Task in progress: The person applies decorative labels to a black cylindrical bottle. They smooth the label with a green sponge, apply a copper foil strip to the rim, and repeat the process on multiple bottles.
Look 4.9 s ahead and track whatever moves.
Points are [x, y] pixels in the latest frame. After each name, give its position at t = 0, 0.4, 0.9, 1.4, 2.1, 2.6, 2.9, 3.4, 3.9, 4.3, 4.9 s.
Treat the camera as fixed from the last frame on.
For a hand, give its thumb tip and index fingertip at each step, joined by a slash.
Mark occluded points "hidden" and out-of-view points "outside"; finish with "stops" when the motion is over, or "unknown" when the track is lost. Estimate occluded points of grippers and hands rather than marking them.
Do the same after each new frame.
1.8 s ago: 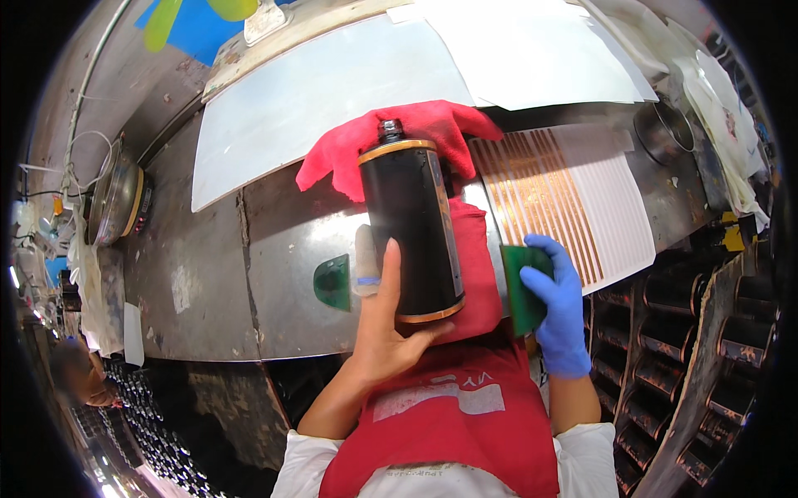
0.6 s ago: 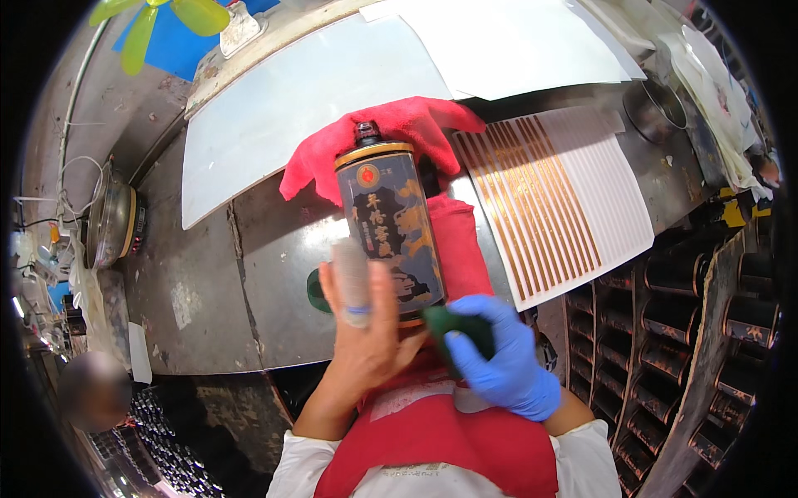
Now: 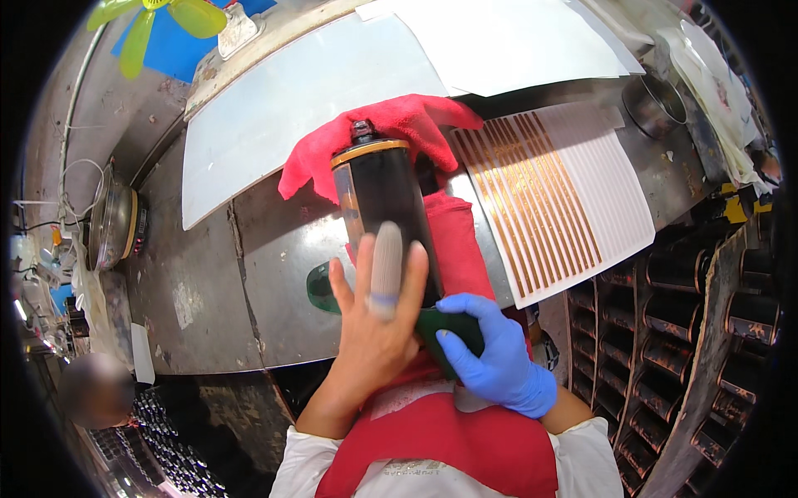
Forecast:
black bottle with label and copper rims: [382, 219] [379, 232] [383, 232] [389, 233] [378, 225] [599, 337] hidden [740, 397] hidden hidden hidden
larger green squeegee: [449, 336] [476, 316] [478, 311] [502, 286] [403, 147] [634, 439] hidden [743, 396] [641, 267] [463, 245] [487, 266]
left hand: [415, 310]/[413, 249] [411, 320]/[352, 263] [420, 315]/[335, 257] [397, 331]/[337, 294] [393, 313]/[325, 272] [425, 331]/[346, 287] [448, 321]/[447, 273] [480, 342]/[501, 312] [275, 345]/[246, 335] [198, 468]/[190, 479] [195, 443]/[191, 445]
right hand: [448, 334]/[452, 300] [474, 310]/[481, 278] [476, 305]/[483, 273] [512, 273]/[509, 250] [362, 135]/[366, 127] [648, 405]/[661, 376] unknown

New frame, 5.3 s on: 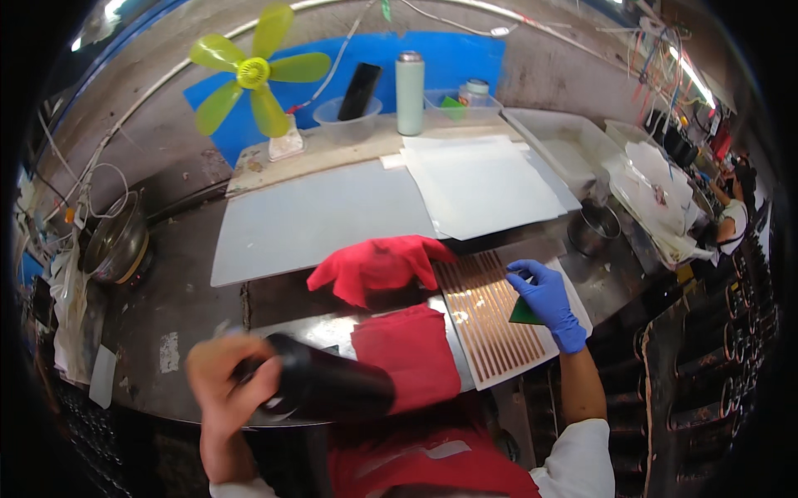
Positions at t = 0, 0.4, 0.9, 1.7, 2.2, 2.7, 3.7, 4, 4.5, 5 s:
black bottle without copper rims: [322, 381] [407, 311] [398, 323] [404, 319] [410, 327] [406, 315] [377, 370] [363, 372] [348, 359] hidden
larger green squeegee: [525, 311] [513, 361] [523, 387] [535, 422] [527, 430] [562, 397] [595, 164] [686, 178] [627, 190] [571, 202]
glossy white backing sheet: [476, 184] [476, 184] [476, 184] [476, 184] [476, 184] [476, 184] [542, 142] [647, 152] [655, 171] [655, 171]
left hand: [277, 365]/[264, 361] [367, 261]/[359, 245] [411, 349]/[370, 309] [402, 343]/[378, 307] [354, 325]/[360, 297] [356, 323]/[361, 300] [322, 340]/[352, 336] [316, 336]/[344, 334] [320, 310]/[319, 320] [294, 329]/[304, 341]
right hand: [512, 278]/[513, 270] [490, 333]/[487, 321] [422, 355]/[424, 316] [538, 386]/[547, 373] [529, 400]/[536, 381] [558, 361]/[565, 340] [591, 130]/[589, 135] [692, 150]/[691, 156] [600, 146]/[594, 154] [570, 198]/[570, 202]

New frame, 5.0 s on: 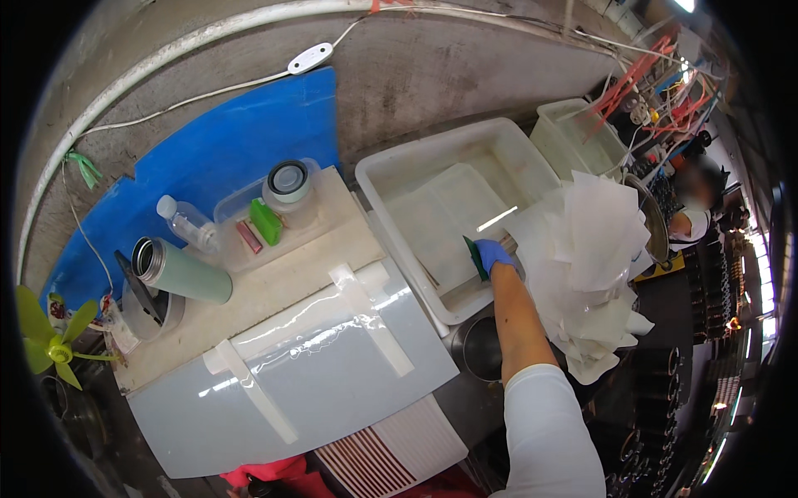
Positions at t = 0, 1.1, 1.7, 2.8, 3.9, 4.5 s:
larger green squeegee: [475, 255] [465, 243] [470, 244] [469, 241] [562, 273] [557, 355]
stack of printed decal sheets: [446, 224] [435, 212] [445, 213] [448, 217] [539, 242] [526, 331]
translucent white cover sheet: [446, 222] [435, 210] [445, 210] [449, 214] [538, 242] [526, 331]
left hand: [233, 493]/[241, 488] [235, 493]/[241, 490] [233, 490]/[232, 484] [254, 425]/[264, 401] [415, 402]/[420, 390] [463, 339]/[480, 327]
right hand: [474, 251]/[473, 253] [472, 238]/[469, 233] [463, 233]/[465, 243] [469, 230]/[473, 235] [559, 237]/[558, 231] [556, 325]/[546, 321]

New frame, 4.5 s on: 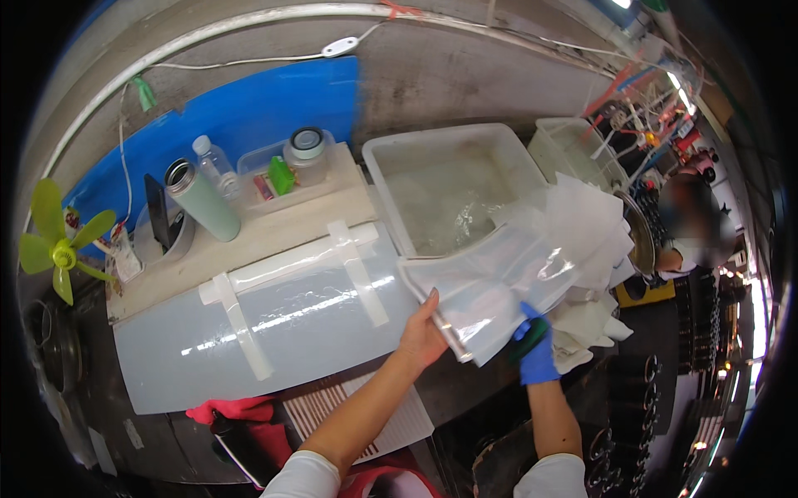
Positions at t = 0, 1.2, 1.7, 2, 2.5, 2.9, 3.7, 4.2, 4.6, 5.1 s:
larger green squeegee: [529, 336] [524, 314] [543, 319] [562, 332] [544, 318] [481, 297] [495, 325] [406, 311] [405, 313] [314, 407]
stack of printed decal sheets: [493, 286] [454, 290] [463, 299] [477, 312] [434, 303] [397, 280] [368, 313] [304, 314] [299, 320] [296, 319]
translucent white cover sheet: [493, 286] [444, 292] [456, 302] [478, 314] [441, 304] [421, 283] [379, 311] [314, 316] [311, 318] [297, 317]
left hand: [436, 293]/[454, 289] [402, 300]/[400, 275] [399, 304]/[384, 272] [425, 312]/[421, 282] [368, 298]/[367, 262] [357, 191]/[366, 156] [292, 338]/[282, 298] [250, 343]/[237, 316] [249, 354]/[224, 323] [212, 422]/[188, 399]
right hand: [529, 306]/[519, 302] [513, 298]/[506, 291] [528, 292]/[521, 290] [549, 307]/[543, 306] [523, 296]/[522, 296] [453, 271]/[457, 279] [466, 296]/[455, 288] [378, 286]/[375, 281] [382, 280]/[392, 269] [280, 388]/[274, 371]

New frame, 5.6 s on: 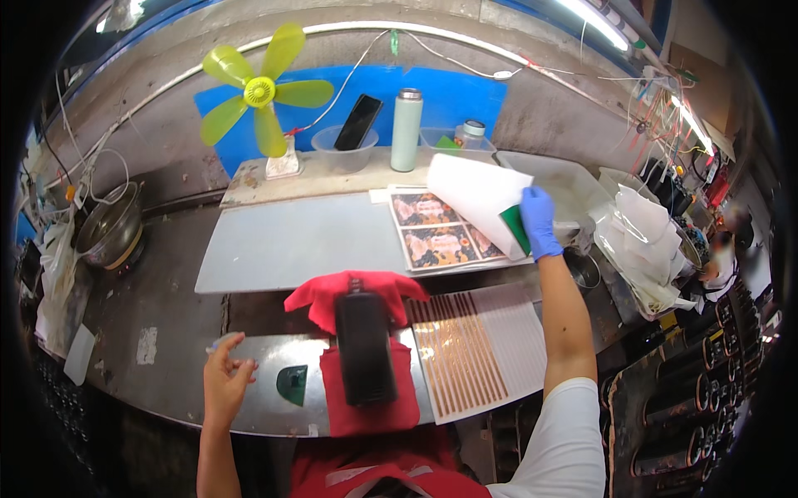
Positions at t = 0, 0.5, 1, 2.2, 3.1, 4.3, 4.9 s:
larger green squeegee: [515, 227] [647, 246] [537, 270] [520, 262] [428, 362] [422, 399] [427, 414]
translucent white cover sheet: [480, 199] [646, 212] [627, 229] stops
black and gold decorative label: [489, 240] [489, 240] [489, 240] [501, 237] [369, 379] [365, 355] [368, 351]
left hand: [250, 363]/[243, 337] [292, 339]/[287, 325] [308, 343]/[304, 325] [361, 355]/[338, 320] [331, 359]/[340, 329] [340, 370]/[336, 373] [343, 387]/[342, 390]
right hand: [528, 189]/[527, 195] [653, 232]/[643, 230] [519, 248]/[535, 248] [518, 225]/[521, 222] [383, 328]/[382, 321] [387, 369]/[393, 373] [396, 387]/[401, 390]

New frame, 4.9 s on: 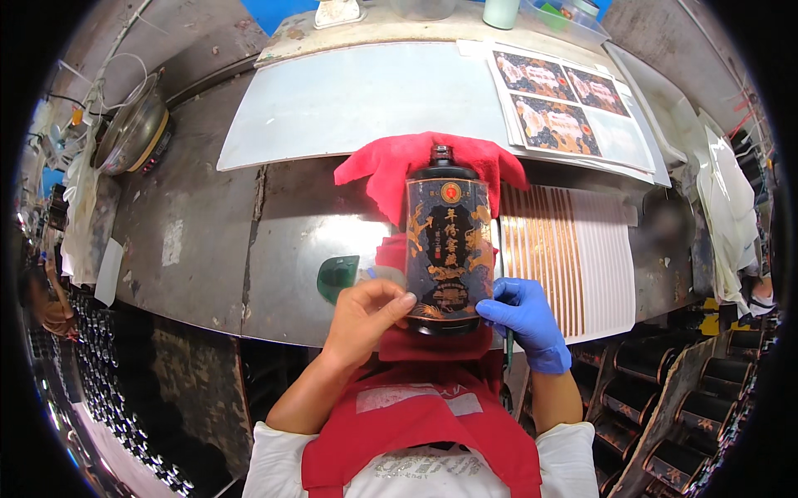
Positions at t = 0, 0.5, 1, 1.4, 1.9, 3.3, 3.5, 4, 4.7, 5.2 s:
larger green squeegee: [509, 349] [507, 345] [498, 347] [491, 323] [494, 338] [541, 267] [438, 254] [415, 360] [513, 247] [500, 265]
small rounded green squeegee: [337, 278] [337, 278] [337, 278] [337, 278] [337, 278] [337, 278] [341, 280] [336, 290] [375, 241] [393, 261]
left hand: [409, 298]/[407, 301] [409, 302]/[405, 303] [407, 290]/[380, 228] [437, 276]/[397, 202] [420, 286]/[385, 205] [382, 322]/[341, 262] [347, 293]/[320, 257] [344, 281]/[330, 260] [381, 221]/[368, 213] [388, 241]/[377, 232]
right hand: [478, 306]/[481, 309] [474, 308]/[480, 310] [481, 308]/[505, 243] [464, 285]/[495, 207] [472, 291]/[499, 217] [527, 281]/[528, 245] [448, 257]/[445, 229] [445, 370]/[428, 360] [513, 233]/[524, 211] [505, 249]/[513, 231]

